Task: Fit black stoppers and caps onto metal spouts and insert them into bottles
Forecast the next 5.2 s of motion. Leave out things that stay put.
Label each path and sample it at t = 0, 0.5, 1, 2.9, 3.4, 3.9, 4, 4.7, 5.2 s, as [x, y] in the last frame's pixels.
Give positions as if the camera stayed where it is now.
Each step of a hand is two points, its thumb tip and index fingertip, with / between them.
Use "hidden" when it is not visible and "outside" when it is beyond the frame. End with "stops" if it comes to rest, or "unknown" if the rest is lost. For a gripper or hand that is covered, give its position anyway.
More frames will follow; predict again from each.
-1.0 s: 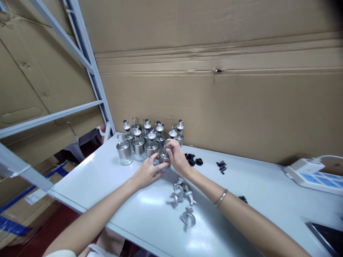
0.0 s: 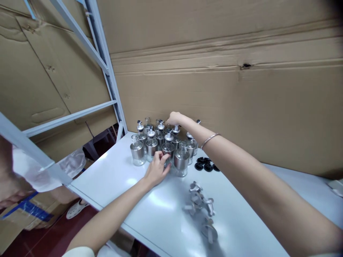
glass bottle with steel sleeve: hidden [171, 118] [164, 143] [166, 155] stops
glass bottle with steel sleeve: hidden hidden hidden hidden [154, 122] [143, 126] [142, 136] [151, 149] [152, 149]
glass bottle with steel sleeve: [147, 126] [147, 126] [147, 126] [147, 126] [147, 126] [147, 126] [147, 126] [147, 126] [144, 119]
left hand: [168, 164]/[169, 156] [169, 164]/[169, 156] [153, 164]/[148, 150] [162, 157]/[159, 147] [156, 153]/[153, 146] [135, 143]/[130, 136] [129, 141]/[130, 136] [142, 145]/[133, 137] [143, 146]/[139, 142]

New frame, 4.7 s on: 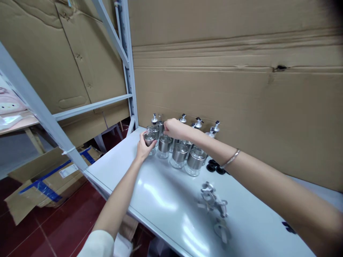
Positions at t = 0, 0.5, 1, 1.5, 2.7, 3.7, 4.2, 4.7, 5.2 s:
glass bottle with steel sleeve: [161, 126] [159, 117] [157, 107] [155, 96] [197, 170] [294, 219] [297, 218] [301, 220] [296, 223]
glass bottle with steel sleeve: [151, 141] [151, 140] [152, 141] [152, 139] [163, 139] [151, 137] [158, 135] [169, 133] [169, 133]
left hand: [156, 140]/[147, 132] [157, 141]/[152, 136] [157, 142]/[153, 137] [157, 140]/[152, 136] [193, 174]/[189, 151] [155, 145]/[147, 133] [162, 144]/[155, 134] [304, 238]/[295, 182] [279, 240]/[273, 189]
right hand: [164, 133]/[165, 133] [160, 120]/[161, 117] [159, 117]/[162, 114] [167, 85]/[167, 82] [199, 164]/[198, 163] [309, 208]/[304, 200] [304, 209]/[313, 197] [297, 217]/[307, 196] [298, 226]/[319, 205]

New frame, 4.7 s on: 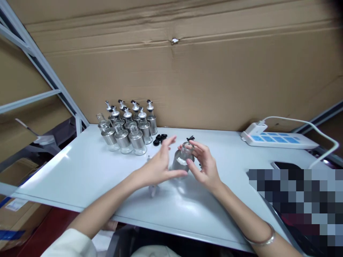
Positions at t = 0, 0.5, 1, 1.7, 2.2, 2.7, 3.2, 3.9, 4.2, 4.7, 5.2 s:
glass bottle with steel sleeve: [182, 161] [181, 164] [181, 164] [180, 158] [167, 144] stops
metal pour spout: hidden hidden [158, 168] [161, 166] [193, 169] [186, 173] [190, 169] [192, 172] [190, 169] [190, 168] [189, 166]
small black spout cap: hidden hidden hidden hidden hidden hidden hidden hidden hidden [201, 162] [197, 153]
left hand: [186, 172]/[180, 136] [182, 179]/[181, 145] [162, 155]/[167, 151] [163, 169]/[161, 167] [199, 176]/[186, 164] [197, 184]/[179, 173] [191, 182]/[196, 173] [193, 186]/[198, 176] [191, 181]/[195, 173] [191, 180]/[194, 172] [190, 178]/[194, 170]
right hand: [186, 159]/[189, 143] [185, 165]/[187, 147] [201, 158]/[203, 142] [181, 164]/[187, 146] [181, 166]/[175, 152] [184, 167]/[186, 168] [189, 162]/[190, 163] [206, 146]/[205, 146] [202, 160]/[203, 162] [204, 162]/[201, 166] [197, 153]/[192, 154]

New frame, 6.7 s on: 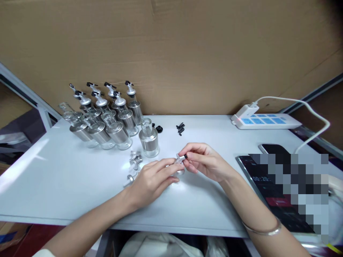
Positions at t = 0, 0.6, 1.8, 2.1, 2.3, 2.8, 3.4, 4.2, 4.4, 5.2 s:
metal pour spout: [179, 166] [178, 164] [193, 159] [200, 156] [200, 157] [208, 159] [198, 139] [186, 152] stops
black ribbed stopper: [159, 129] [159, 129] hidden hidden hidden hidden [182, 155] [178, 153] [178, 152] [175, 151]
left hand: [176, 178]/[183, 168] [175, 176]/[185, 164] [173, 139]/[187, 133] [173, 131]/[170, 126] [167, 130]/[165, 128] [178, 148]/[181, 147] [180, 150]/[180, 155] [176, 150]/[172, 152] [176, 152]/[172, 150] [178, 156]/[176, 150]
right hand: [186, 155]/[181, 156] [184, 155]/[181, 153] [196, 145]/[207, 159] [206, 141]/[213, 157] [206, 143]/[214, 160] [210, 144]/[222, 159] [210, 135]/[204, 137] [186, 150]/[191, 153] [187, 149]/[190, 150] [187, 153]/[188, 152]

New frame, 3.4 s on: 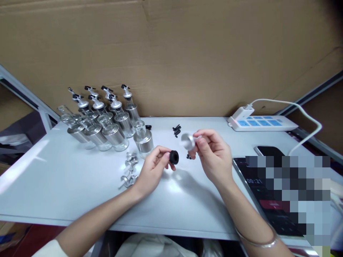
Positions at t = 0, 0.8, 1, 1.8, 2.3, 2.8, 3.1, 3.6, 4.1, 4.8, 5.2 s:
metal pour spout: [189, 141] [177, 153] [176, 153] [175, 153] [177, 152] [176, 151] [172, 149] [172, 150] [170, 153] stops
black ribbed stopper: [174, 157] [169, 155] [168, 154] [165, 153] [167, 153] [173, 156] [169, 152] [170, 154] [168, 157] stops
left hand: [172, 152]/[173, 156] [167, 152]/[164, 154] [167, 154]/[164, 152] [169, 158]/[168, 152] [171, 159]/[169, 149] [173, 161]/[171, 149] [172, 156]/[166, 148] [172, 155]/[169, 148] [172, 162]/[168, 155] [169, 166]/[168, 157] [171, 161]/[167, 155]
right hand: [199, 137]/[195, 139] [177, 152]/[182, 154] [178, 151]/[181, 152] [177, 154]/[179, 154] [179, 151]/[179, 150] [177, 147]/[175, 150] [178, 148]/[174, 144] [175, 157]/[173, 148] [174, 161]/[172, 153] [174, 162]/[173, 156] [171, 161]/[173, 155]

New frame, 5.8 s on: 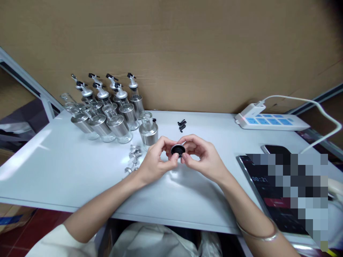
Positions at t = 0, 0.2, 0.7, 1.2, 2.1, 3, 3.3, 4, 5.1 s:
metal pour spout: [178, 147] [178, 148] [178, 145] [179, 145] [180, 146] [183, 147] [182, 146] [179, 142] [185, 150]
small black spout cap: hidden hidden hidden hidden [172, 136] [179, 141] [178, 139] [174, 133] [186, 139]
black ribbed stopper: [178, 151] [178, 152] [178, 148] [179, 149] [180, 153] [183, 158] [182, 156] [179, 151] [183, 158]
black spout lever cap: [181, 130] [181, 130] [181, 130] [181, 130] [181, 130] [183, 132] [183, 132] [185, 139] [199, 144]
left hand: [178, 156]/[176, 148] [177, 157]/[177, 149] [179, 157]/[176, 143] [179, 156]/[177, 147] [182, 156]/[184, 143] [185, 161]/[190, 153] [184, 160]/[189, 152] [181, 156]/[189, 143] [184, 162]/[192, 136]
right hand: [178, 156]/[179, 146] [180, 158]/[180, 149] [180, 156]/[179, 144] [181, 157]/[182, 147] [178, 151]/[176, 147] [182, 137]/[178, 133] [184, 138]/[181, 137] [184, 142]/[182, 139] [194, 136]/[194, 134]

